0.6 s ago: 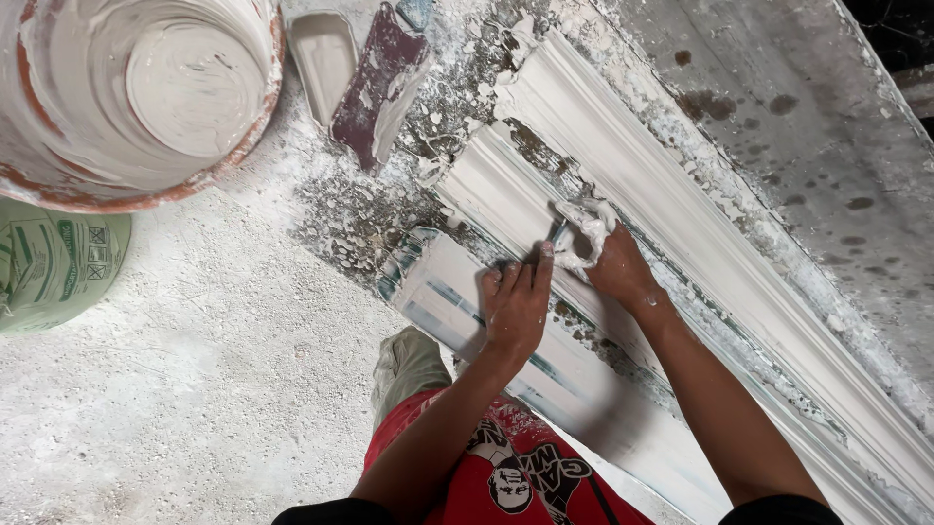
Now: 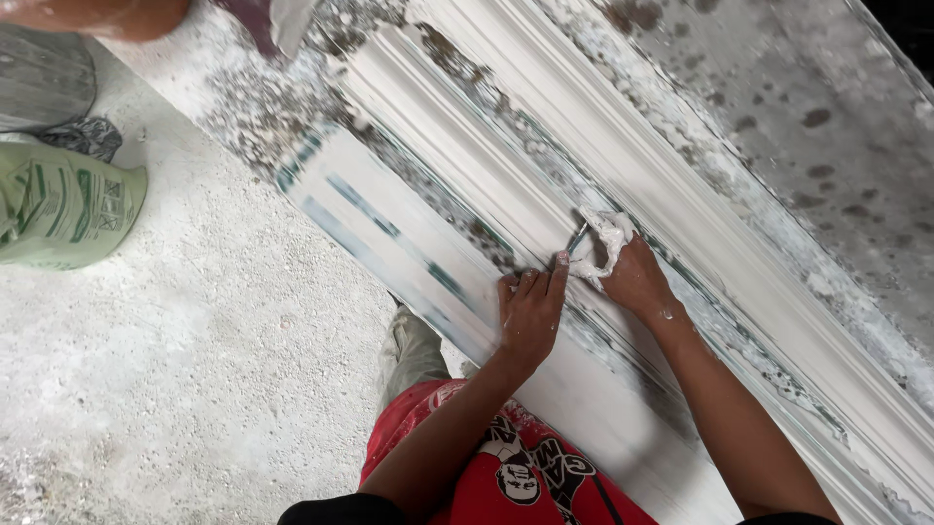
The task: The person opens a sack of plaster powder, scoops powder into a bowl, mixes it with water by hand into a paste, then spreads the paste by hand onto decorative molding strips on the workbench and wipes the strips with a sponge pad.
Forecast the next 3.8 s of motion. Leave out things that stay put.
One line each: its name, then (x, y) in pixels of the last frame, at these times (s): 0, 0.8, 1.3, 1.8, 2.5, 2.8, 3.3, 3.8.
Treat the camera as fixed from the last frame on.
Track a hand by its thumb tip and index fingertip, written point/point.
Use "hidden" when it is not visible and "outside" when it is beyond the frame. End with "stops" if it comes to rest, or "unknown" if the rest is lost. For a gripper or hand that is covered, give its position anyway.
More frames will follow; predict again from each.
small blue profile scraper: (575, 241) (697, 349) (784, 420) (870, 515) outside outside outside outside
left hand: (551, 294)/(559, 253) (665, 407)/(687, 371) (752, 476)/(777, 447) outside outside outside outside outside
right hand: (568, 267)/(581, 210) (691, 367)/(708, 331) (773, 430)/(792, 401) (856, 523)/(880, 489) outside outside outside outside

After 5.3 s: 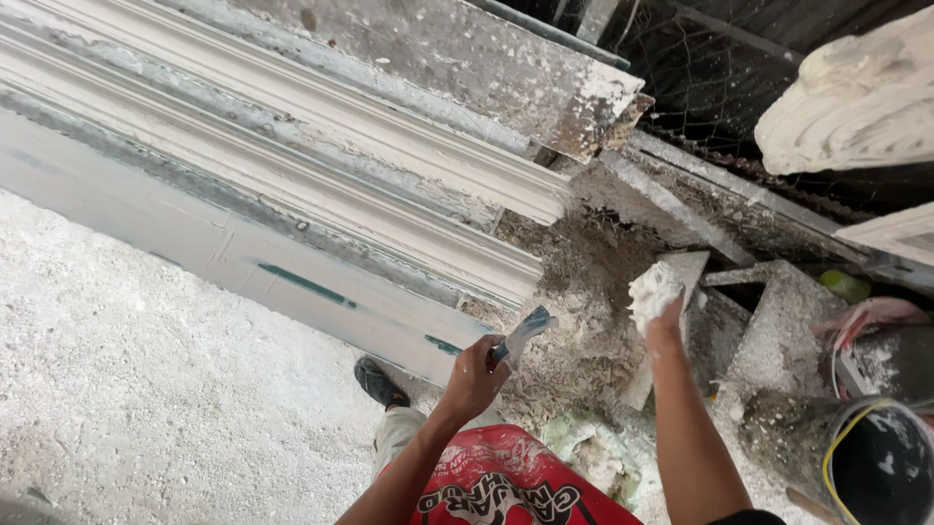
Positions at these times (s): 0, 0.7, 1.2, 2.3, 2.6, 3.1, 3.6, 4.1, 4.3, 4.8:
small blue profile scraper: (521, 334) (407, 330) (163, 390) outside outside outside outside outside outside outside
left hand: (506, 361)/(503, 342) (405, 363)/(403, 348) (171, 418)/(178, 407) outside outside outside outside outside outside outside
right hand: (662, 262)/(641, 261) (545, 282)/(517, 278) (251, 308)/(223, 320) outside outside outside outside outside outside outside

